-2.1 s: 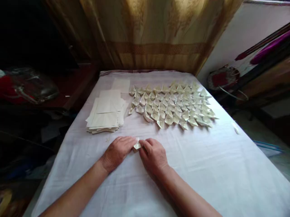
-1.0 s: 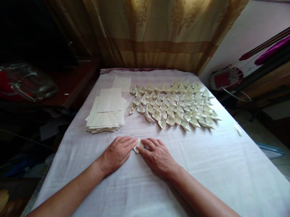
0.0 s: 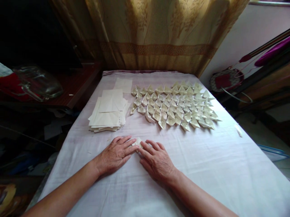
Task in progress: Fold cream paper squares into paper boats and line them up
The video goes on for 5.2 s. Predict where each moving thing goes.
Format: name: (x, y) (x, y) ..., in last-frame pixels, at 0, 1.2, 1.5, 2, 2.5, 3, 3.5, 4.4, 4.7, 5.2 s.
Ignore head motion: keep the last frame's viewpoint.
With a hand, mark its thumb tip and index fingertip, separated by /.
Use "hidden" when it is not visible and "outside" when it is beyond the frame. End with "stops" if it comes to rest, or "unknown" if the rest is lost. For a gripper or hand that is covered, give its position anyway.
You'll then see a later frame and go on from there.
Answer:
folded cream paper piece: (138, 144) (138, 145) (138, 148) (138, 146) (139, 145) (139, 144) (138, 144) (140, 154) (141, 150) (141, 151)
left hand: (129, 154)/(139, 147) (131, 154)/(137, 145) (136, 151)/(142, 143) (135, 150)/(141, 141) (136, 150)/(141, 142) (136, 143)/(138, 139) (134, 143)/(133, 143) (136, 152)/(136, 145) (140, 152)/(136, 151) (141, 152)/(139, 156)
right hand: (141, 159)/(137, 148) (140, 163)/(136, 153) (140, 163)/(136, 152) (141, 163)/(136, 152) (141, 164)/(137, 152) (140, 157)/(136, 151) (140, 157)/(134, 151) (144, 149)/(143, 152) (146, 143)/(146, 148) (143, 147)/(141, 152)

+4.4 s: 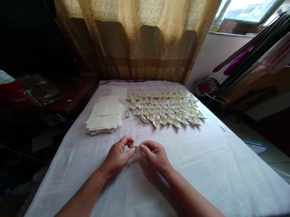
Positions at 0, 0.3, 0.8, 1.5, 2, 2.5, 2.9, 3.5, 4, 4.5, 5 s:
folded cream paper piece: (138, 151) (138, 146) (138, 148) (139, 147) (137, 143) (142, 147) stops
left hand: (134, 149)/(133, 143) (137, 148)/(134, 149) (138, 148)/(137, 154) (135, 147)/(136, 149) (131, 146)/(134, 146) (142, 154)/(142, 155) (139, 152)/(140, 151) (133, 146)/(139, 142) (135, 147)/(139, 142) (135, 154)/(139, 149) (139, 150)/(137, 151)
right hand: (141, 146)/(140, 150) (142, 139)/(143, 145) (140, 142)/(139, 149) (141, 140)/(142, 144) (143, 142)/(140, 142) (152, 144)/(145, 141) (145, 148)/(144, 149) (141, 151)/(140, 152) (144, 156)/(140, 152) (142, 155)/(140, 152) (142, 152)/(141, 150)

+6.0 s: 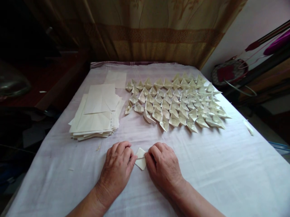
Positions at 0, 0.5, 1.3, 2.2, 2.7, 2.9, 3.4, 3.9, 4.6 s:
folded cream paper piece: (141, 159) (142, 158) (142, 159) (148, 153) (137, 163) (138, 164) (140, 162) stops
left hand: (134, 154)/(132, 158) (134, 155)/(141, 150) (135, 153)/(140, 150) (146, 154)/(142, 154) (131, 166)/(134, 167) (131, 170)/(133, 170) (132, 164)/(131, 167) (133, 165)/(133, 168) (131, 161)/(133, 161)
right hand: (147, 151)/(150, 158) (147, 151)/(148, 156) (150, 151)/(147, 154) (148, 157)/(145, 156) (140, 165)/(140, 167) (143, 169)/(139, 166) (146, 165)/(146, 165) (146, 161)/(146, 166) (145, 158)/(145, 161)

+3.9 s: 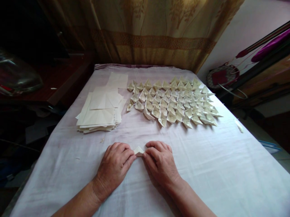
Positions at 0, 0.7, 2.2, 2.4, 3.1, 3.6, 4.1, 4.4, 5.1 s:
folded cream paper piece: (139, 151) (138, 151) (141, 151) (141, 150) (139, 152) (140, 156) stops
left hand: (134, 155)/(134, 158) (132, 152)/(133, 152) (138, 153)/(138, 156) (139, 154)/(140, 155) (145, 158)/(138, 151) (143, 159)/(139, 156) (140, 159)/(139, 152) (143, 161)/(141, 153) (147, 166)/(141, 160)
right hand: (146, 152)/(145, 157) (145, 150)/(145, 152) (145, 148)/(143, 150) (142, 151)/(141, 149) (146, 153)/(145, 157) (146, 156)/(144, 159) (147, 156)/(144, 160) (149, 156)/(145, 161) (145, 159)/(143, 160)

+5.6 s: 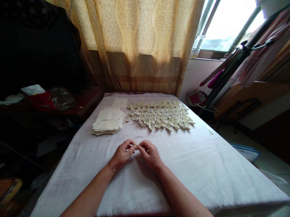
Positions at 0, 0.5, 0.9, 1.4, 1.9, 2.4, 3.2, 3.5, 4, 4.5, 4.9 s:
left hand: (138, 146)/(136, 147) (136, 143)/(134, 146) (137, 146)/(134, 149) (137, 144)/(137, 144) (137, 146)/(137, 143) (136, 148)/(138, 142) (134, 150)/(135, 146) (132, 150)/(137, 146) (135, 149)/(136, 145) (139, 147)/(138, 147) (137, 147)/(136, 147)
right hand: (138, 146)/(138, 150) (138, 147)/(138, 153) (137, 148)/(137, 151) (138, 147)/(135, 148) (137, 148)/(136, 149) (137, 149)/(135, 146) (139, 149)/(135, 145) stops

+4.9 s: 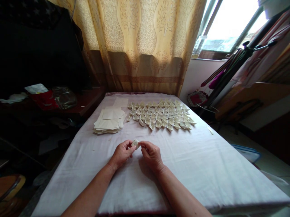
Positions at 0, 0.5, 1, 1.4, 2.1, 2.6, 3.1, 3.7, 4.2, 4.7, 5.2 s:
left hand: (138, 146)/(137, 146) (139, 146)/(138, 148) (138, 147)/(138, 150) (137, 149)/(138, 153) (140, 151)/(137, 154) (141, 151)/(136, 153) (141, 148)/(137, 153) (139, 149)/(136, 154) (139, 146)/(137, 151) (131, 145)/(133, 146) (128, 152)/(135, 147)
right hand: (144, 147)/(138, 145) (139, 145)/(138, 150) (140, 146)/(139, 149) (140, 147)/(139, 151) (142, 144)/(142, 148) (140, 145)/(140, 149) (141, 143)/(139, 146) (140, 144)/(140, 147) (139, 145)/(138, 148) (135, 151)/(131, 149) (132, 154)/(131, 151)

